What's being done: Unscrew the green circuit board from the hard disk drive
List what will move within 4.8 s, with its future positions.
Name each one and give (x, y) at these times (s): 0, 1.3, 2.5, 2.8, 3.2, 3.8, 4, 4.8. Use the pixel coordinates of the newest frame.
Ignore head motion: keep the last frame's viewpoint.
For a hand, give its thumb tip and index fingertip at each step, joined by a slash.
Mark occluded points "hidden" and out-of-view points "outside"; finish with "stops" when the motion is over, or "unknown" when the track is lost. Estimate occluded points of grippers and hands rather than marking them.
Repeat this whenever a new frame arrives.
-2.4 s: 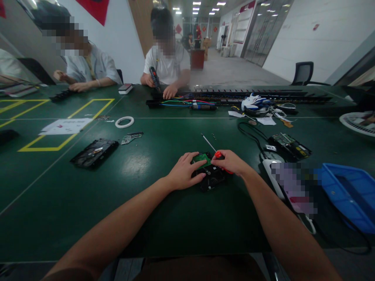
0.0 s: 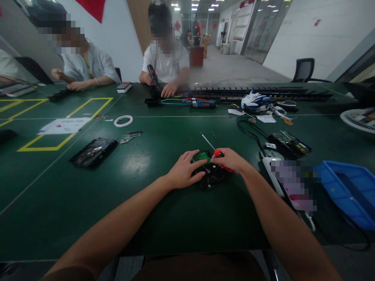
red and black screwdriver: (217, 153) (223, 144) (228, 145) (216, 155) (219, 152) (217, 154) stops
left hand: (203, 174)/(208, 161) (205, 175)/(209, 160) (207, 180)/(208, 163) stops
right hand: (211, 161)/(213, 160) (220, 151)/(223, 139) (218, 152)/(219, 150) (212, 158)/(216, 161) (214, 156)/(215, 159) (212, 160)/(214, 161) stops

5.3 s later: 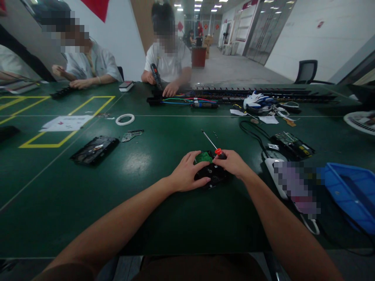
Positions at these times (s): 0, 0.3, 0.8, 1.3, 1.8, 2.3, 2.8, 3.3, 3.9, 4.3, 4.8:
red and black screwdriver: (220, 153) (219, 152) (221, 152) (220, 152) (219, 152) (222, 152) (244, 138) (239, 142) (233, 143) stops
right hand: (214, 160)/(215, 160) (214, 160)/(214, 160) (213, 159)/(215, 160) (213, 159)/(215, 160) (213, 160)/(215, 160) (213, 157)/(215, 157) (241, 137)/(253, 126) (233, 142)/(244, 130) (227, 143)/(237, 133) stops

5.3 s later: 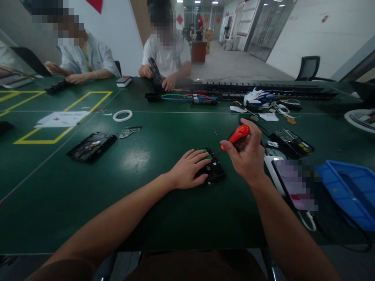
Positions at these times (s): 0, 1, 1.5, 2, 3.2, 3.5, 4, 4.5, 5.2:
left hand: (207, 176)/(212, 161) (206, 177)/(212, 160) (207, 177)/(207, 154) (207, 177)/(207, 155) (186, 152)/(192, 151) stops

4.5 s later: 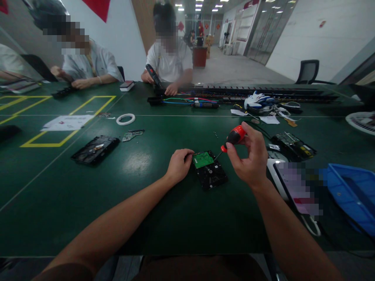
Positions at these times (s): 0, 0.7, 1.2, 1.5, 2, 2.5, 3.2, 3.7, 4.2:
red and black screwdriver: (229, 142) (230, 141) (231, 142) (232, 142) (232, 142) (231, 142) (220, 131) (216, 125) (218, 124)
black hard disk drive with green circuit board: (210, 170) (210, 170) (210, 170) (210, 170) (210, 170) (210, 169) (204, 161) (203, 156) (204, 155)
left hand: (190, 154)/(194, 153) (190, 154)/(195, 153) (190, 154)/(194, 153) (190, 154)/(194, 153) (192, 154)/(195, 150) (218, 193)/(218, 169) (208, 175)/(208, 165) (208, 170)/(208, 160) (208, 171)/(209, 160)
right hand: (229, 146)/(243, 122) (230, 147)/(243, 123) (227, 146)/(243, 124) (229, 146)/(245, 123) (228, 146)/(244, 124) (230, 146)/(244, 122) (224, 133)/(224, 110) (217, 119)/(217, 106) (220, 119)/(219, 109)

